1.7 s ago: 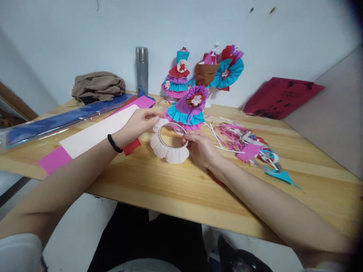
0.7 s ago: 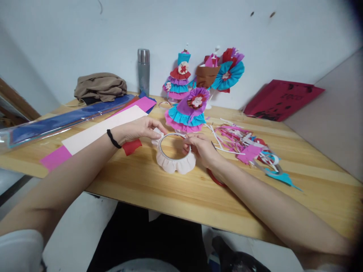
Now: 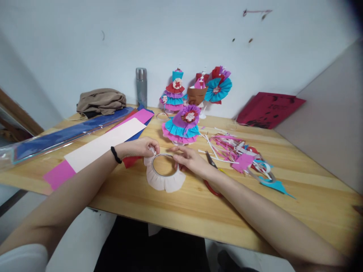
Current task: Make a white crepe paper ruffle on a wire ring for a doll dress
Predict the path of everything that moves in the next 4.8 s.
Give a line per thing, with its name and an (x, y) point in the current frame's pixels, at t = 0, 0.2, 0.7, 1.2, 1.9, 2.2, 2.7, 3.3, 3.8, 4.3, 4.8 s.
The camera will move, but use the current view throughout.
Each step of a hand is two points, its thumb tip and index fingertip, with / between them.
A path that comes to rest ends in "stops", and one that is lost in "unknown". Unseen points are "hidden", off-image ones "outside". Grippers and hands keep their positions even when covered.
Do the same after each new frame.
white crepe paper ruffle on wire ring: (164, 178) (160, 178) (177, 167) (164, 179) stops
left hand: (151, 156)/(158, 156) (151, 154)/(155, 153) (160, 152)/(160, 150) (152, 158)/(156, 159) stops
right hand: (171, 159)/(169, 152) (174, 170)/(170, 166) (189, 154)/(185, 155) (187, 135)/(189, 137) (189, 128)/(190, 131) (193, 127)/(195, 130) (195, 127)/(198, 124) (200, 119)/(203, 116) (201, 111)/(204, 109) (201, 108)/(203, 105) (198, 112)/(200, 111)

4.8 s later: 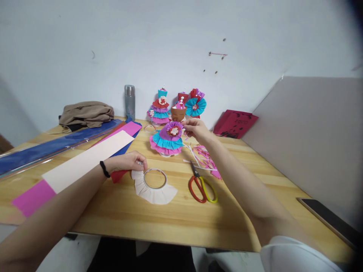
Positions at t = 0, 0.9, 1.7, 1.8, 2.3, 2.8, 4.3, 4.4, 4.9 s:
white crepe paper ruffle on wire ring: (153, 192) (152, 191) (170, 162) (172, 159) (172, 147) (170, 143) stops
left hand: (142, 171)/(145, 172) (142, 171)/(146, 171) (154, 153)/(157, 146) (157, 151)/(158, 147) (160, 142)/(161, 139) (158, 137)/(161, 134) (159, 133)/(159, 134) stops
right hand: (181, 127)/(182, 126) (163, 185)/(163, 188) (193, 161)/(192, 162) (197, 156)/(194, 156) (197, 140)/(193, 141) (192, 138)/(188, 139) (191, 134)/(186, 131) (191, 133)/(185, 130) (187, 136)/(179, 132)

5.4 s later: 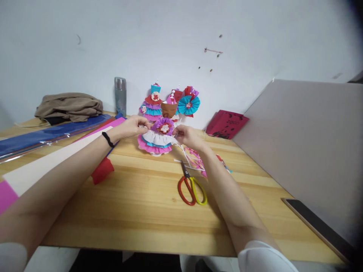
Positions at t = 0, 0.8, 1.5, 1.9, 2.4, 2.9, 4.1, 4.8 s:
right hand: (179, 139)/(173, 137) (183, 137)/(173, 132) (182, 136)/(172, 132) (182, 137)/(172, 138) (180, 135)/(170, 132) (175, 133)/(169, 133) (172, 135)/(167, 131) (172, 136)/(167, 132)

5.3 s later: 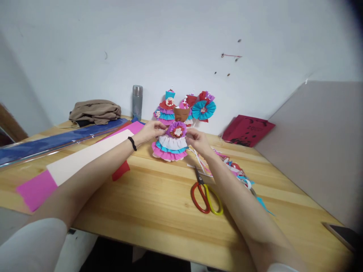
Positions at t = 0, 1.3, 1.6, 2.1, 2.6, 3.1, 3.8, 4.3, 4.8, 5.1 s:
left hand: (165, 133)/(167, 130) (160, 128)/(154, 134) (164, 132)/(162, 132) (167, 132)/(165, 134) (166, 133)/(168, 133) (166, 131)/(168, 129) (151, 133)/(157, 145) (155, 136)/(158, 134) (157, 140)/(158, 136) (153, 140)/(156, 140)

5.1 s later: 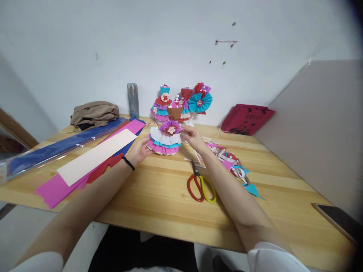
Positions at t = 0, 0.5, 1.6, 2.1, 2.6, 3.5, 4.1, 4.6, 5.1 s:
left hand: (150, 138)/(153, 138) (157, 126)/(158, 124) (159, 130)/(163, 127) (161, 129)/(161, 128) (161, 129)/(163, 126) (161, 129)/(162, 126) (161, 128)/(161, 128) (160, 128)/(162, 124) (163, 129)/(166, 123)

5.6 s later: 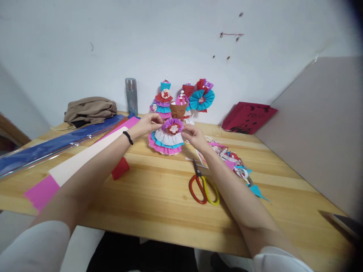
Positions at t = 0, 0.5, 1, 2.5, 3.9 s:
left hand: (164, 126)/(162, 125) (165, 133)/(167, 129) (163, 132)/(166, 123) (148, 139)/(148, 144) (157, 143)/(160, 140)

